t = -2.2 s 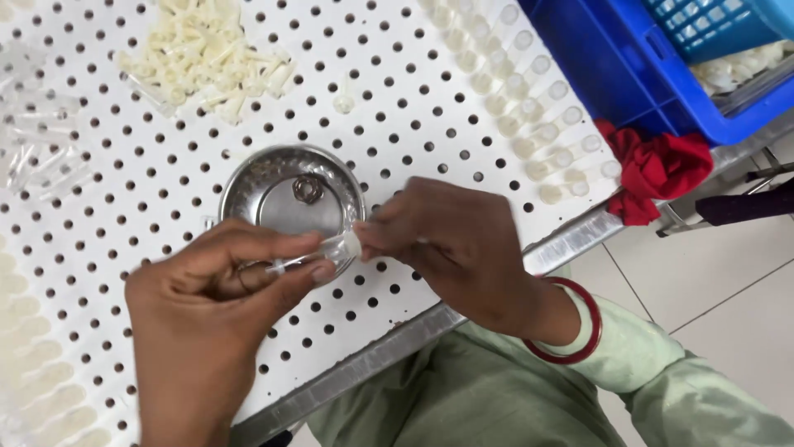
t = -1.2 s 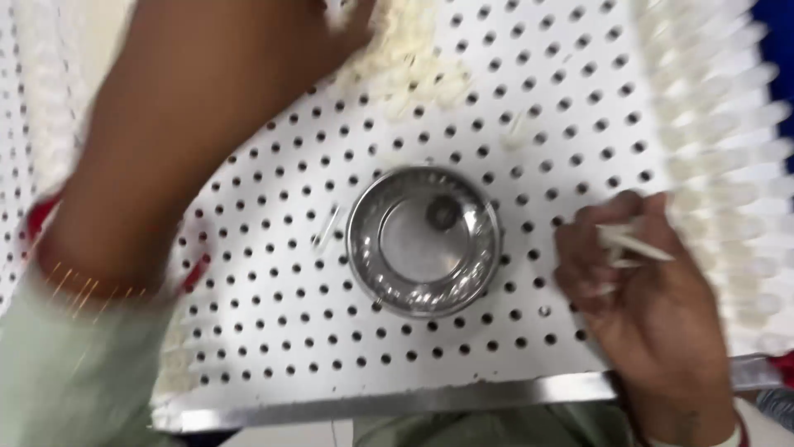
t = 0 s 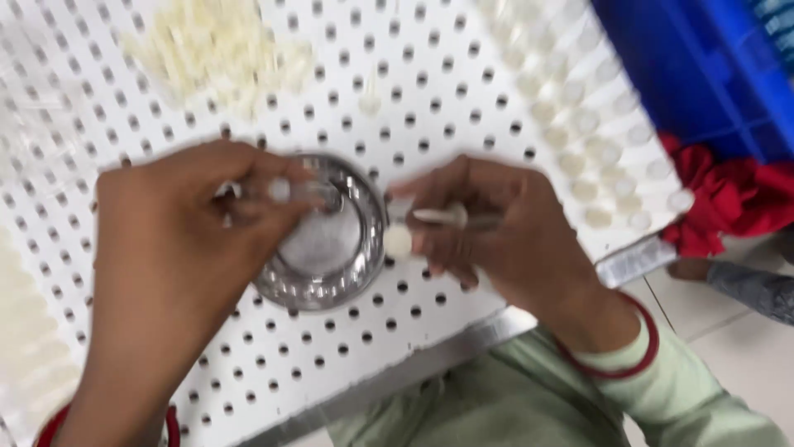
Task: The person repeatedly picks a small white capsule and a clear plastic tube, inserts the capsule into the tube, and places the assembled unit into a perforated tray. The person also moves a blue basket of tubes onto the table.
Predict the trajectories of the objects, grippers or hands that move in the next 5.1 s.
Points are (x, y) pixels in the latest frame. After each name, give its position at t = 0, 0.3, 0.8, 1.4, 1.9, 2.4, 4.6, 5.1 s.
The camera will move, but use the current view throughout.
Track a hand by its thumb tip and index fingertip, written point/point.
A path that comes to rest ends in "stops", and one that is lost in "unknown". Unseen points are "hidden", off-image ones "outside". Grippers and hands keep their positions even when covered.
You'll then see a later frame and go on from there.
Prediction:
clear plastic tube: (298, 192) (332, 212) hidden hidden hidden hidden hidden hidden
clear plastic tube: hidden hidden hidden hidden (55, 216) (289, 238) hidden hidden
handful of white capsules: (444, 217) (493, 217) (479, 186) (491, 168) (450, 198) (483, 195) (488, 176) (454, 210)
white capsule: (398, 241) (384, 202) hidden hidden hidden hidden hidden hidden
left hand: (307, 200)/(293, 171) (306, 228)/(303, 208) unknown
right hand: (420, 237)/(417, 201) (417, 205)/(419, 195) (509, 116)/(448, 182) (447, 174)/(440, 165) (410, 199)/(423, 182) (412, 195)/(430, 189) (480, 184)/(475, 168) (437, 214)/(417, 191)

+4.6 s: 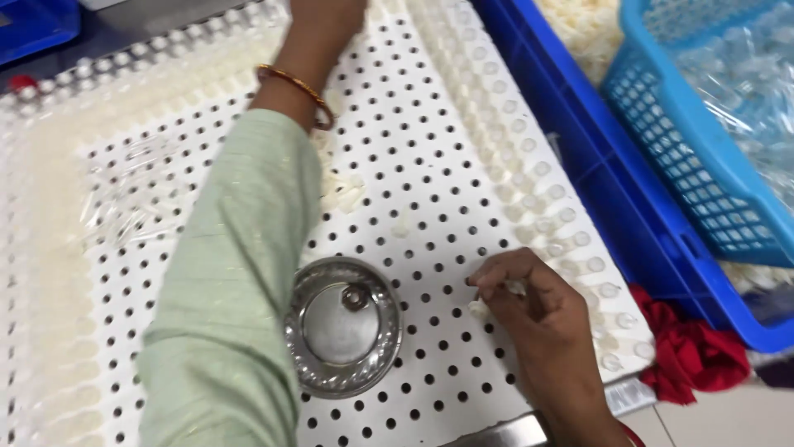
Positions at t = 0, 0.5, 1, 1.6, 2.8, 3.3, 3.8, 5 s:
clear plastic tube: hidden hidden (219, 332) (342, 329) (348, 222) hidden hidden hidden
handful of white capsules: (499, 296) (472, 319) hidden hidden hidden hidden hidden hidden
white capsule: hidden hidden (477, 306) (454, 360) hidden hidden hidden hidden
white capsule: hidden hidden hidden hidden (501, 338) (475, 333) (450, 328) (424, 371)
right hand: (493, 301)/(489, 288) (458, 320)/(444, 299) (496, 317)/(488, 275) (481, 353)/(469, 341) (463, 333)/(454, 316) (512, 339)/(486, 327) (452, 337)/(455, 314) (440, 380)/(444, 369)

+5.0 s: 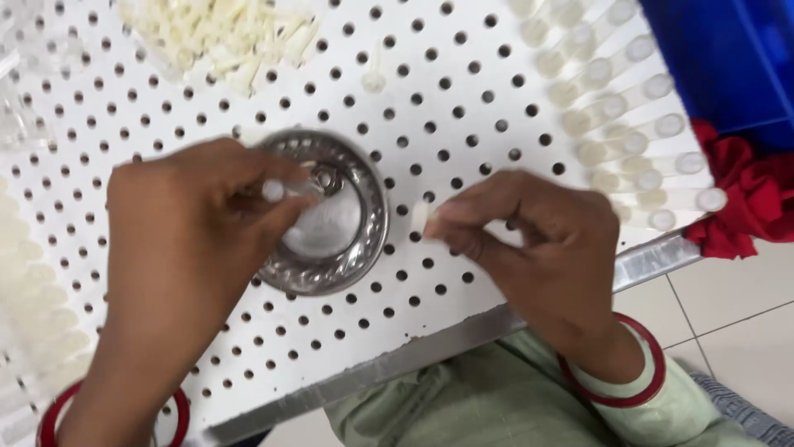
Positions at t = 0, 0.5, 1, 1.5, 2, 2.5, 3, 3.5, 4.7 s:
clear plastic tube: (290, 187) (332, 248) hidden hidden hidden hidden hidden hidden hidden
white capsule: (422, 219) (391, 238) hidden hidden hidden hidden hidden hidden hidden
left hand: (306, 207)/(300, 177) (342, 254)/(334, 231) unknown
right hand: (443, 229)/(449, 214) (421, 246)/(422, 234) (467, 211)/(452, 146) (450, 206)/(433, 166) (356, 93)/outside (195, 2)/outside outside outside outside

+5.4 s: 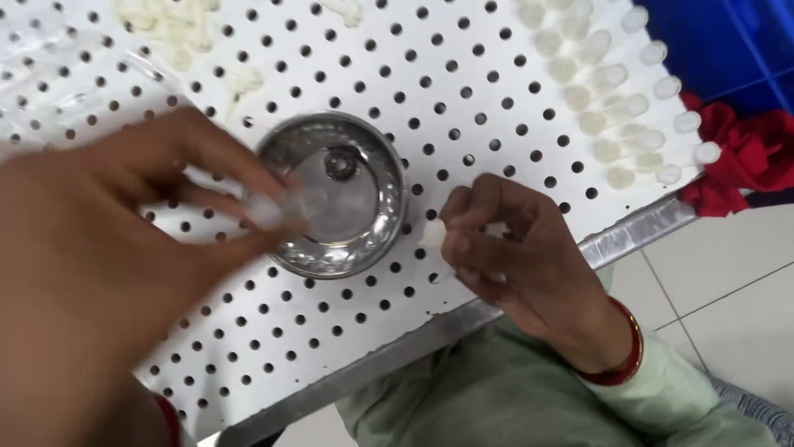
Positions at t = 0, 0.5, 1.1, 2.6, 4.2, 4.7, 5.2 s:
clear plastic tube: (283, 207) (341, 181) (393, 268) hidden hidden hidden hidden
handful of white capsules: (494, 231) (540, 254) (551, 246) (548, 189) (553, 292) (591, 180) (573, 160)
white capsule: (433, 236) (468, 272) (470, 261) hidden hidden hidden hidden
left hand: (244, 193)/(230, 157) (358, 197)/(345, 169) (405, 279)/(392, 260) outside (403, 270)/(400, 255) unknown
right hand: (465, 237)/(481, 228) (494, 273)/(492, 266) (491, 264)/(506, 265) (553, 168)/(520, 136) (485, 274)/(492, 269) (577, 188)/(591, 163) (567, 169)/(570, 141)

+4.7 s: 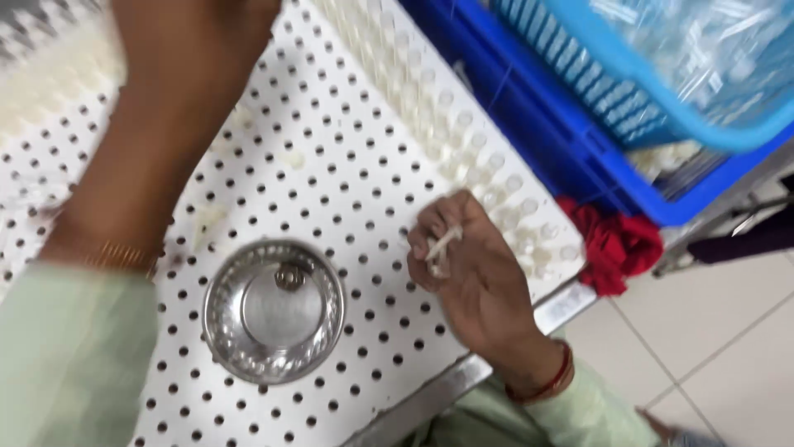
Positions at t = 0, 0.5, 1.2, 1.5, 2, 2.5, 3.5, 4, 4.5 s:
clear plastic tube: hidden hidden (36, 236) (32, 259) (251, 328) (294, 314) hidden hidden hidden
handful of white capsules: (442, 246) (432, 232) (428, 255) (401, 246) hidden hidden (385, 248) (399, 269) (405, 277)
white capsule: hidden hidden hidden hidden (361, 280) (359, 320) hidden hidden hidden
right hand: (433, 253)/(438, 233) (427, 239)/(428, 219) (417, 261)/(419, 242) (409, 250)/(407, 227) (369, 280)/(356, 268) (367, 317)/(371, 310) (384, 268)/(375, 255) (400, 267)/(383, 228) (400, 286)/(390, 275)

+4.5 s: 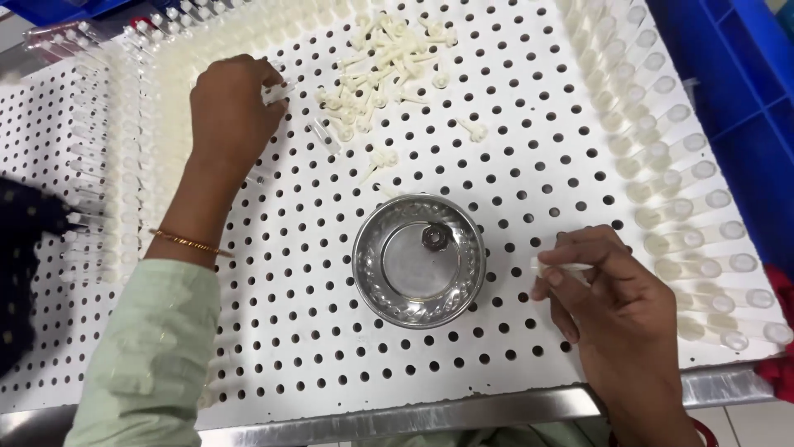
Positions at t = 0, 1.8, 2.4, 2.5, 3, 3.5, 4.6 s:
clear plastic tube: hidden hidden hidden hidden (315, 148) (434, 251) (472, 298)
handful of white capsules: (564, 269) (592, 268) hidden hidden hidden hidden hidden
white capsule: hidden hidden (591, 235) (592, 236) (577, 262) (562, 259) (533, 310)
left hand: (277, 104)/(272, 86) (457, 69)/(452, 32) (287, 46)/(271, 28) (268, 87)/(271, 69) (317, 164)/(303, 140) (444, 263)/(448, 240) (480, 297)/(483, 292)
right hand: (554, 276)/(548, 262) (565, 291)/(581, 276) (612, 241)/(605, 204) (609, 243)/(597, 210) (593, 265)/(597, 265) (590, 269)/(588, 272) (542, 318)/(552, 318)

